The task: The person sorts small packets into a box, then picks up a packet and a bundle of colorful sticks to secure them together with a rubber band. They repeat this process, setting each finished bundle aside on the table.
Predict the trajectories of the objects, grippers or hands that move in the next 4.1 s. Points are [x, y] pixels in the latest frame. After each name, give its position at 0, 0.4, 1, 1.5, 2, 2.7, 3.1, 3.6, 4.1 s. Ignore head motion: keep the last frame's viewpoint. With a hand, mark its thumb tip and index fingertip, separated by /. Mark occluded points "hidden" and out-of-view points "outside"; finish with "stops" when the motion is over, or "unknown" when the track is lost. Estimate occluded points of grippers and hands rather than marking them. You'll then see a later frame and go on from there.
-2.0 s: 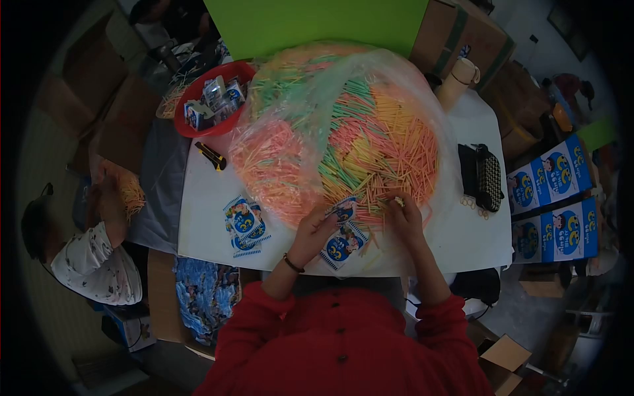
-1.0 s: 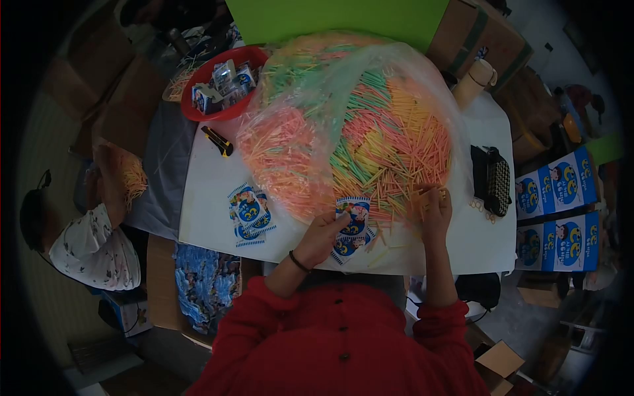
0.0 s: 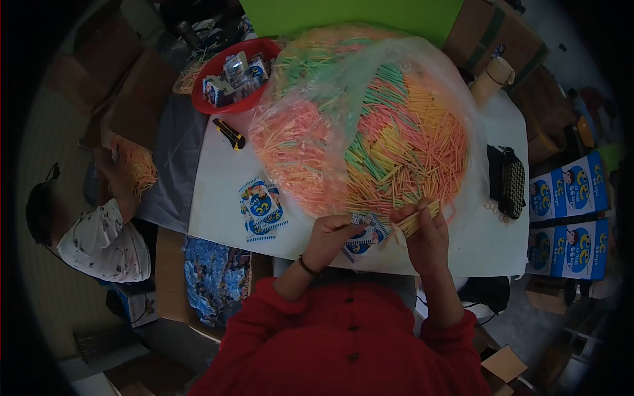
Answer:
bundle of colorful sticks: [417, 219] [390, 216] [404, 211] [390, 232] [398, 223] [406, 226] [408, 201] [398, 217] [362, 227]
left hand: [359, 228]/[365, 227] [364, 233]/[371, 225] [369, 239]/[376, 231] [369, 238]/[378, 225] [368, 236]/[375, 229] [369, 234]/[379, 230] [361, 226]/[370, 226] [369, 235]/[375, 227] [365, 236]/[373, 215]
right hand: [425, 209]/[417, 206] [393, 212]/[384, 202] [413, 202]/[403, 203] [387, 232]/[387, 230] [394, 226]/[393, 221] [401, 227]/[398, 225] [410, 195]/[405, 192] [403, 214]/[395, 210] [378, 231]/[383, 204]

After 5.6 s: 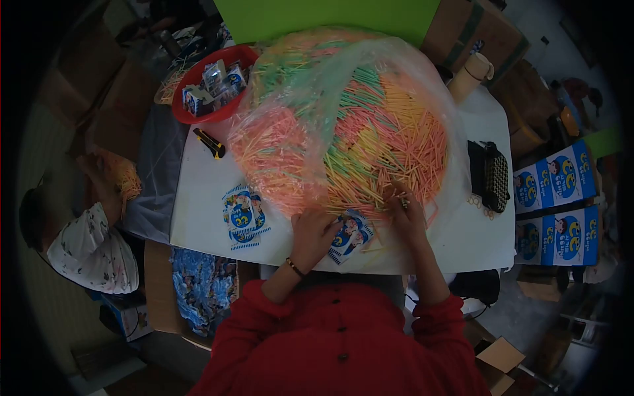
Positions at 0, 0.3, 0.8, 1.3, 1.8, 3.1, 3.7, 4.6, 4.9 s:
blue printed packet: [349, 234] [329, 207] [346, 212] [345, 214] [340, 221] [343, 221] [342, 225] [342, 219] [347, 226]
bundle of colorful sticks: [401, 197] [420, 188] [425, 188] [421, 195] [401, 202] [387, 224] [360, 221] hidden hidden
left hand: [339, 229]/[334, 222] [326, 209]/[324, 204] [321, 202]/[322, 192] [331, 213]/[341, 211] [328, 218]/[335, 209] [329, 230]/[334, 221] [341, 240]/[345, 225] [344, 214]/[345, 198] [347, 226]/[344, 202]
right hand: [395, 197]/[393, 188] [424, 178]/[417, 169] [436, 174]/[429, 168] [415, 191]/[410, 189] [388, 203]/[387, 199] [377, 226]/[371, 221] [352, 224]/[349, 220] [403, 181]/[387, 180] [395, 193]/[381, 194]

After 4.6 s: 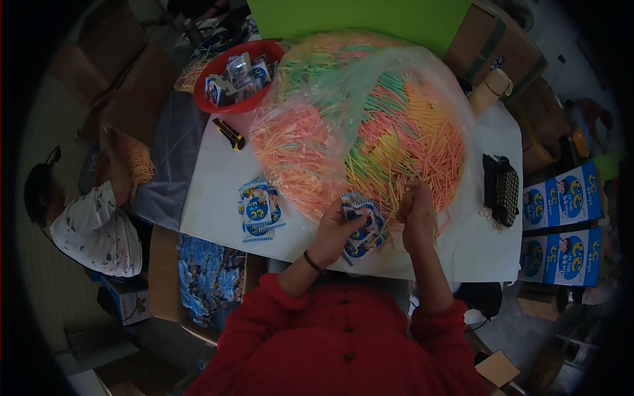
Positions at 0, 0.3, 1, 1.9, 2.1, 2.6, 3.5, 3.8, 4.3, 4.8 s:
blue printed packet: [361, 220] [364, 227] [365, 226] [362, 230] [359, 228] [278, 218] [264, 219] stops
blue printed packet: hidden hidden hidden hidden hidden [363, 223] [364, 220] [366, 222] [358, 213] [372, 199]
bundle of colorful sticks: hidden hidden hidden hidden hidden hidden hidden [423, 201] [443, 199] [443, 192]
left hand: [362, 215]/[364, 199] [364, 227]/[363, 203] [372, 236]/[374, 213] [361, 239]/[362, 221] [360, 244]/[363, 225] [282, 217]/[275, 202] [361, 226]/[352, 200] [357, 225]/[355, 204] [343, 214]/[349, 198] [364, 204]/[366, 193]
right hand: [421, 187]/[406, 185] [415, 197]/[402, 198] [388, 220]/[381, 210] [373, 230]/[366, 203] [360, 236]/[350, 209] [435, 204]/[445, 198] [425, 197]/[426, 189] [420, 197]/[422, 187] [441, 193]/[438, 187] [440, 189]/[437, 182]

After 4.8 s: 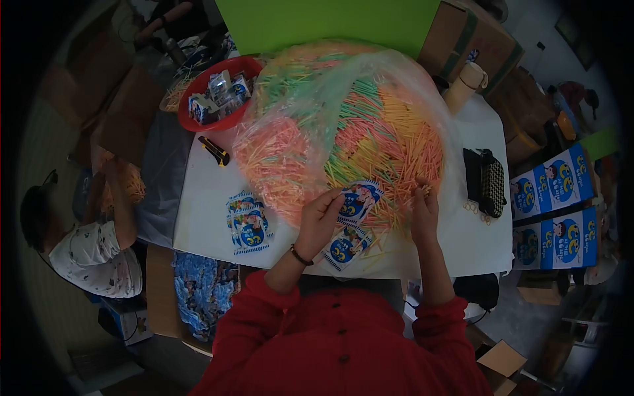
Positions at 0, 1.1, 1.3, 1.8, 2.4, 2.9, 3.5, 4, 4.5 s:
blue printed packet: [353, 203] [345, 221] [352, 231] [355, 229] [265, 224] [253, 224] stops
blue printed packet: hidden hidden hidden hidden [349, 243] [349, 243] [344, 234] [339, 222] [348, 221]
bundle of colorful sticks: [423, 190] [392, 214] [384, 213] [361, 227] hidden hidden hidden hidden hidden
left hand: [345, 209]/[346, 198] [338, 224]/[345, 220] [345, 235]/[351, 230] [348, 235]/[355, 218] [273, 226]/[270, 217] [329, 242]/[322, 230] [341, 230]/[336, 223] [334, 220]/[336, 213] [338, 213]/[348, 210]
right hand: [421, 188]/[417, 181] [404, 204]/[394, 204] [396, 203]/[387, 203] [354, 235]/[351, 202] [416, 226]/[428, 210] [407, 230]/[418, 224] [417, 212]/[416, 209] [424, 203]/[422, 197] [413, 207]/[413, 197]

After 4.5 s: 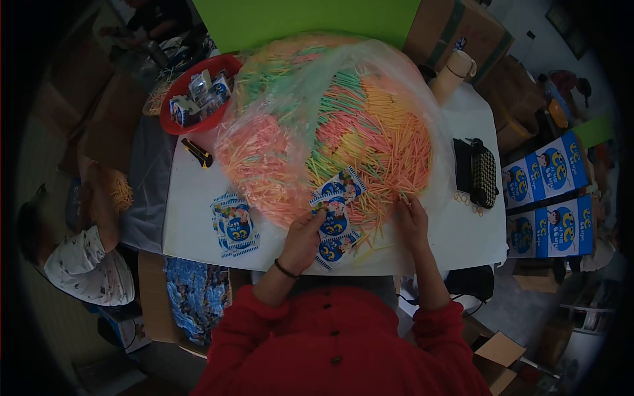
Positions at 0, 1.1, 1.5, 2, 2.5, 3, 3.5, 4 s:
blue printed packet: [338, 188] [338, 188] [338, 188] [338, 188] [332, 181] [316, 208] [318, 206] [337, 218]
blue printed packet: [333, 219] [338, 229] [267, 226] [247, 235] stops
bundle of colorful sticks: [406, 198] [353, 224] hidden hidden hidden hidden hidden hidden
bundle of colorful sticks: hidden hidden hidden hidden hidden [378, 187] [400, 179] [400, 187]
left hand: [322, 211]/[333, 207] [339, 231]/[346, 218] [275, 228]/[266, 213] [296, 214]/[287, 194] [312, 184]/[309, 182] [309, 211]/[313, 198] [311, 205]/[319, 196] [328, 213]/[337, 211]
right hand: [401, 201]/[401, 191] [348, 235]/[344, 211] [390, 194]/[394, 177] [360, 206]/[373, 182] [346, 193]/[368, 185] [369, 193]/[369, 187] [400, 173]/[391, 172] [395, 186]/[389, 182]

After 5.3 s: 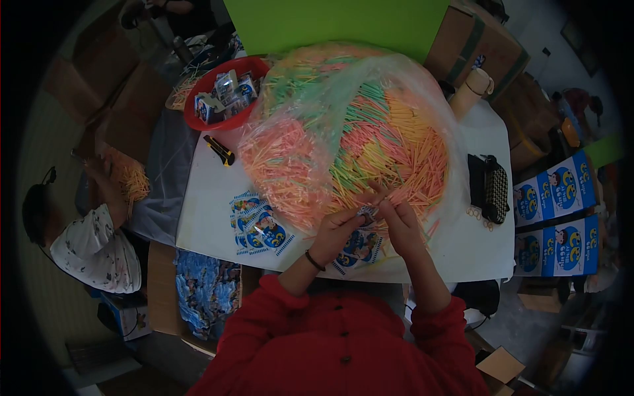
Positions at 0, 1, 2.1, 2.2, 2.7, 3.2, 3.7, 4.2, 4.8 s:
blue printed packet: [366, 215] [365, 216] [367, 218] [367, 218] [365, 222] [354, 231] [265, 217] stops
blue printed packet: [364, 247] [364, 247] [364, 247] [364, 247] [364, 247] [364, 247] [364, 247] [364, 247] [346, 244]
bundle of colorful sticks: [386, 199] [406, 195] [399, 202] [394, 204] [382, 209] hidden hidden hidden hidden
left hand: [360, 219]/[368, 213] [359, 222]/[365, 214] [357, 224]/[364, 216] [358, 226]/[365, 217] [359, 230]/[367, 221] [352, 228]/[351, 200] [261, 200]/[254, 178] [348, 238]/[336, 231] [340, 229]/[349, 215]
right hand: [382, 203]/[374, 203] [404, 192]/[399, 190] [403, 197]/[395, 196] [392, 201]/[385, 200] [382, 202]/[376, 198] [361, 231]/[364, 218] [402, 193]/[404, 188] [377, 154]/[380, 146] [399, 195]/[396, 188]

